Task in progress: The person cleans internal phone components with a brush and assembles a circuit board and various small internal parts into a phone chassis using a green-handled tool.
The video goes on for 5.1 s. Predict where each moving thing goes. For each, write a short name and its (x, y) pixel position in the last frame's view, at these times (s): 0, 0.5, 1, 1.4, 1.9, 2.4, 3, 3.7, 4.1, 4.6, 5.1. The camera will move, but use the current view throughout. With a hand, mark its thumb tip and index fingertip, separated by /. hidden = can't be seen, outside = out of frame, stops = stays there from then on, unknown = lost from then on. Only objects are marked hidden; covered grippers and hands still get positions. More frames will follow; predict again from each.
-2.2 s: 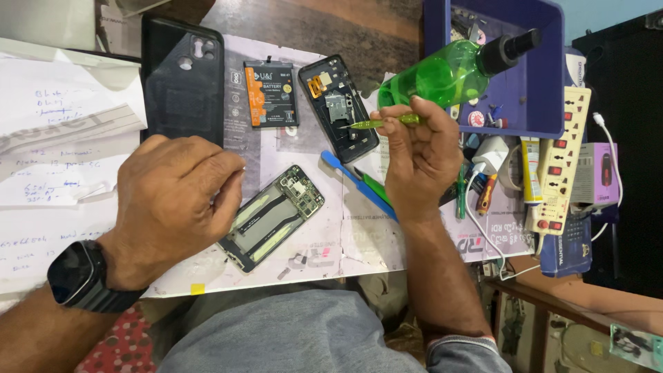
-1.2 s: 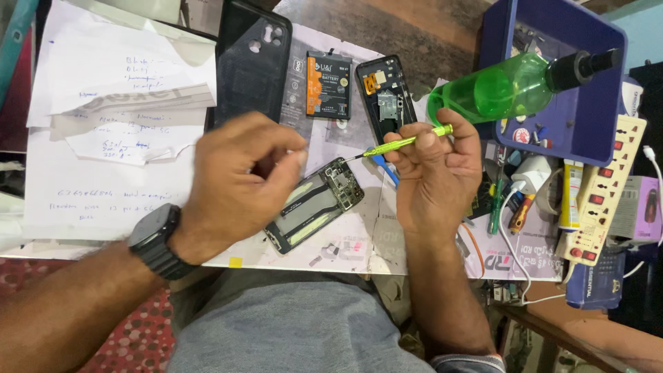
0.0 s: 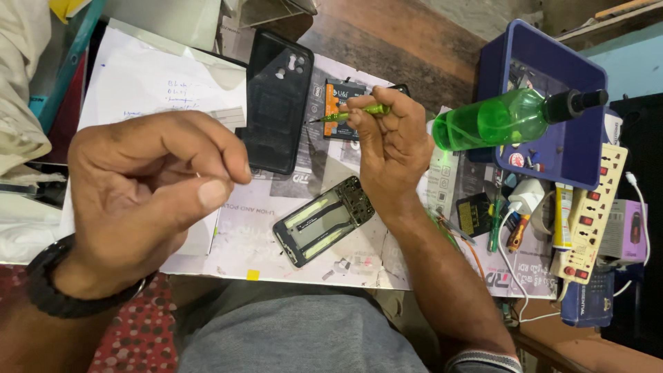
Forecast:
yellow-green precision screwdriver: (350, 114) (355, 117) (353, 110) (353, 113) (374, 127) (408, 152) (403, 149) (414, 173) (422, 175) (423, 181) (422, 181)
left hand: (217, 190)/(216, 180) (268, 165)/(262, 139) (281, 140)/(280, 134) (286, 140)/(283, 123) (311, 128)/(311, 120) (335, 166)/(335, 158) (337, 161)/(335, 162) (346, 172)/(340, 167) (348, 176)/(346, 172) (353, 179)/(353, 167) (351, 180)/(347, 170)
right hand: (356, 115)/(377, 91) (362, 117)/(385, 94) (358, 112)/(379, 88) (359, 112)/(379, 89) (384, 128)/(408, 110) (430, 150)/(454, 135) (426, 146)/(447, 131) (440, 173)/(466, 163) (448, 174)/(481, 162) (449, 182)/(483, 166) (446, 182)/(480, 168)

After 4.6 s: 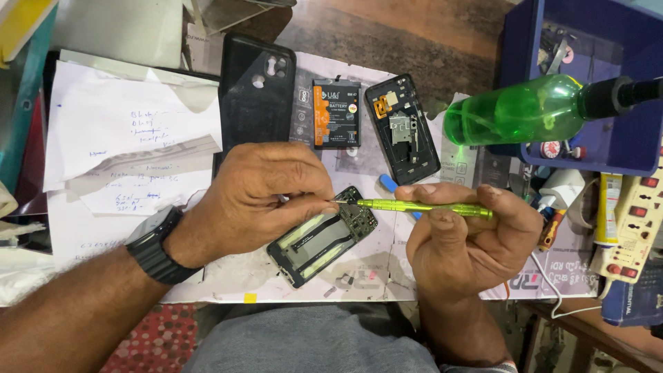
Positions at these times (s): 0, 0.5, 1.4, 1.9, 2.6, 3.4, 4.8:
yellow-green precision screwdriver: (416, 207) (415, 207) (407, 204) (395, 207) (423, 214) (391, 272) (355, 277)
left hand: (333, 211)/(332, 197) (332, 211)/(326, 200) (330, 200)/(322, 200) (322, 184)/(315, 186) (317, 213)/(318, 194) (276, 301)/(272, 280) (300, 290)/(315, 266)
right hand: (448, 208)/(489, 189) (444, 208)/(486, 192) (434, 209)/(476, 191) (412, 212)/(455, 203) (451, 215)/(493, 209) (410, 269)/(440, 257) (372, 273)/(385, 261)

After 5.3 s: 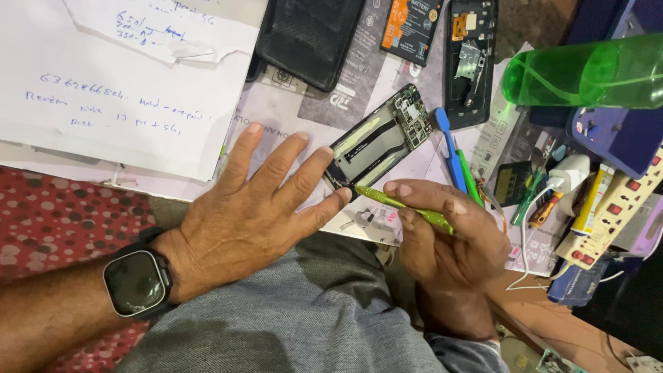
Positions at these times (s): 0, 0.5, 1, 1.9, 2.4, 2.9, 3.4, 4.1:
yellow-green precision screwdriver: (401, 206) (393, 203) (389, 201) (369, 197) (365, 194) (361, 185) (361, 194) (387, 177)
open phone chassis with circuit board: (377, 143) (377, 143) (378, 142) (376, 140) (375, 140) (378, 133) (377, 140) (387, 133)
left hand: (312, 215)/(340, 193) (313, 213)/(341, 194) (312, 213)/(340, 193) (314, 213)/(342, 189) (307, 211)/(340, 187) (309, 210)/(344, 184) (309, 212)/(347, 186) (304, 192)/(340, 174)
right hand: (413, 206)/(458, 194) (405, 206)/(447, 192) (396, 203)/(436, 187) (372, 212)/(393, 198) (371, 201)/(389, 191) (371, 203)/(382, 182) (383, 205)/(388, 193) (394, 181)/(424, 157)

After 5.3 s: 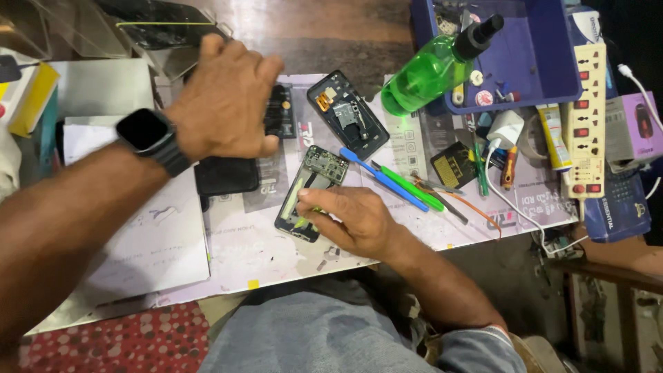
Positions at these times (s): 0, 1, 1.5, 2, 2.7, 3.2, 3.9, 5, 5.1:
yellow-green precision screwdriver: (301, 222) (313, 213) (306, 221) (286, 225) (282, 215) (273, 214) (269, 215) (275, 221) (274, 219)
open phone chassis with circuit board: (312, 193) (312, 193) (312, 193) (299, 185) (296, 178) stops
black and orange phone battery: (278, 112) (222, 125) (193, 131) stops
black phone frame with orange flex cable: (347, 115) (365, 115) (377, 131) (379, 140) stops
left hand: (271, 143)/(267, 73) (341, 116)/(350, 96) (358, 137)/(362, 103) (263, 237)/(299, 158) (262, 201)/(287, 158) (271, 209)/(289, 159) (274, 206)/(290, 153) (267, 207)/(290, 153) (266, 207)/(289, 153)
right hand: (310, 216)/(306, 191) (308, 224)/(309, 192) (300, 224)/(299, 193) (294, 224)/(293, 204) (293, 218)/(283, 198) (293, 216)/(277, 204) (287, 214)/(272, 207) (281, 230)/(277, 214) (279, 233)/(276, 217)

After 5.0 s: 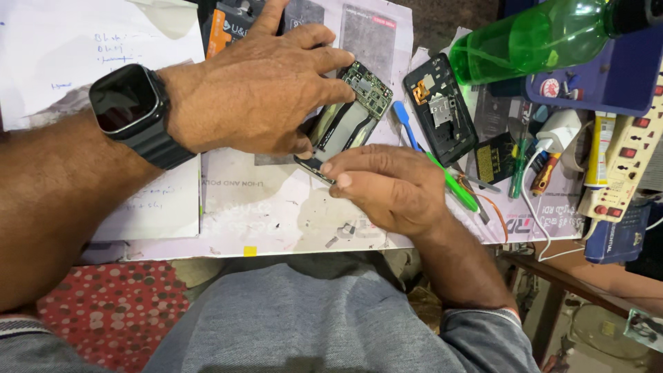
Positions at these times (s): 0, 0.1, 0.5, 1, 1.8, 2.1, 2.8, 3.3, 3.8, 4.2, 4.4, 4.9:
yellow-green precision screwdriver: (329, 178) (328, 175) hidden hidden hidden hidden (554, 148) (505, 129) (516, 127) (472, 111) (457, 124) (437, 135)
open phone chassis with circuit board: (345, 121) (345, 121) (345, 122) (345, 120) (352, 113) (353, 115) (348, 113) (341, 112) (341, 115) (370, 116) stops
left hand: (300, 153)/(346, 94) (299, 153)/(345, 94) (301, 150)/(345, 92) (300, 150)/(346, 92) (294, 145)/(347, 86) (293, 145)/(347, 86) (296, 138)/(342, 79) (292, 141)/(334, 81) (299, 141)/(341, 74) (372, 122)/(384, 104) (355, 110)/(363, 102) (350, 103)/(356, 98)
right hand: (330, 190)/(340, 172) (325, 192)/(338, 175) (333, 180)/(336, 167) (327, 181)/(331, 164) (327, 185)/(322, 169) (327, 195)/(320, 178) (550, 144)/(623, 126) (494, 127)/(541, 109) (513, 127)/(567, 109) (496, 97)/(527, 63) (466, 118)/(511, 85) (430, 134)/(471, 111)

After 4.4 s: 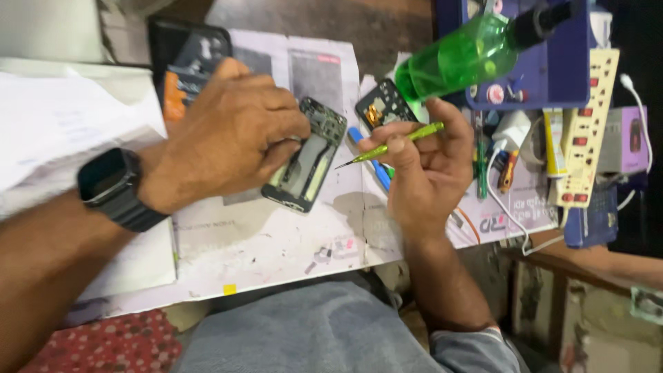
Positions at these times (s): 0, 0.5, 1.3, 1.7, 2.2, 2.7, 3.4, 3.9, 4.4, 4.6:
yellow-green precision screwdriver: (392, 145) (375, 158) (384, 155) (381, 152) (378, 152) (380, 156) (376, 162) (370, 168) (346, 206) (339, 206)
left hand: (292, 146)/(298, 138) (288, 140)/(293, 134) (291, 161)/(296, 156) (301, 182)/(303, 177) (304, 179)/(305, 173) (303, 179)/(299, 179) (305, 181)/(294, 178) (290, 184)/(293, 162) (279, 190)/(284, 162) (278, 189)/(284, 161)
right hand: (398, 138)/(431, 103) (372, 156)/(399, 132) (385, 153)/(421, 124) (387, 152)/(429, 113) (386, 151)/(430, 109) (386, 154)/(435, 114) (375, 160)/(423, 125) (374, 165)/(417, 136) (352, 204)/(373, 186) (345, 205)/(364, 184)

